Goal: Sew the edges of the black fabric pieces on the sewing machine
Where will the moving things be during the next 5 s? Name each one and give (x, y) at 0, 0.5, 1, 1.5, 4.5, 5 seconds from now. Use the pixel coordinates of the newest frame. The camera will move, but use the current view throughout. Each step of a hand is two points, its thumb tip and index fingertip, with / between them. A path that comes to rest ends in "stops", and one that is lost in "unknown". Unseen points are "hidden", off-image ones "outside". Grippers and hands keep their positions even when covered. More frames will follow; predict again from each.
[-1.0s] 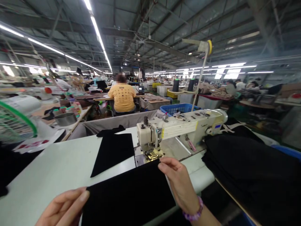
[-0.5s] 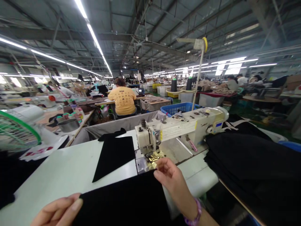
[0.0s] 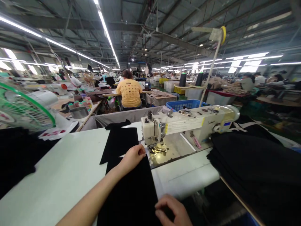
black fabric piece: (129, 191) (136, 186) (138, 186) (132, 173) hidden (117, 143)
black fabric piece: hidden hidden hidden hidden (133, 166) (130, 219)
left hand: (144, 156)/(144, 156) (149, 150)/(147, 150) (147, 151)/(147, 146) (152, 192)/(161, 187) (117, 115)/(114, 121) unknown
right hand: (159, 213)/(157, 213) (171, 200)/(163, 202) (171, 200)/(163, 200) (165, 187)/(158, 186) (171, 120)/(170, 119) (203, 225)/(192, 216)

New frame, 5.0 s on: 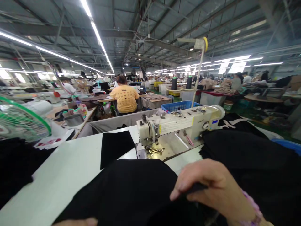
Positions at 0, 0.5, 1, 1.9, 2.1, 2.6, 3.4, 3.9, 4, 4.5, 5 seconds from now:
black fabric piece: (129, 196) (141, 199) (141, 192) (133, 191) (133, 190) (137, 185) (131, 191) (129, 187) (123, 186) (136, 189) (135, 185)
right hand: (182, 195)/(175, 190) (157, 173)/(161, 181) (160, 171)/(161, 171) (155, 162)/(158, 161) (160, 158)/(159, 159) (161, 159)/(163, 155) (157, 162)/(160, 160) (156, 165)/(159, 160) (156, 176)/(156, 170) (170, 196)/(162, 195) (165, 192)/(160, 193)

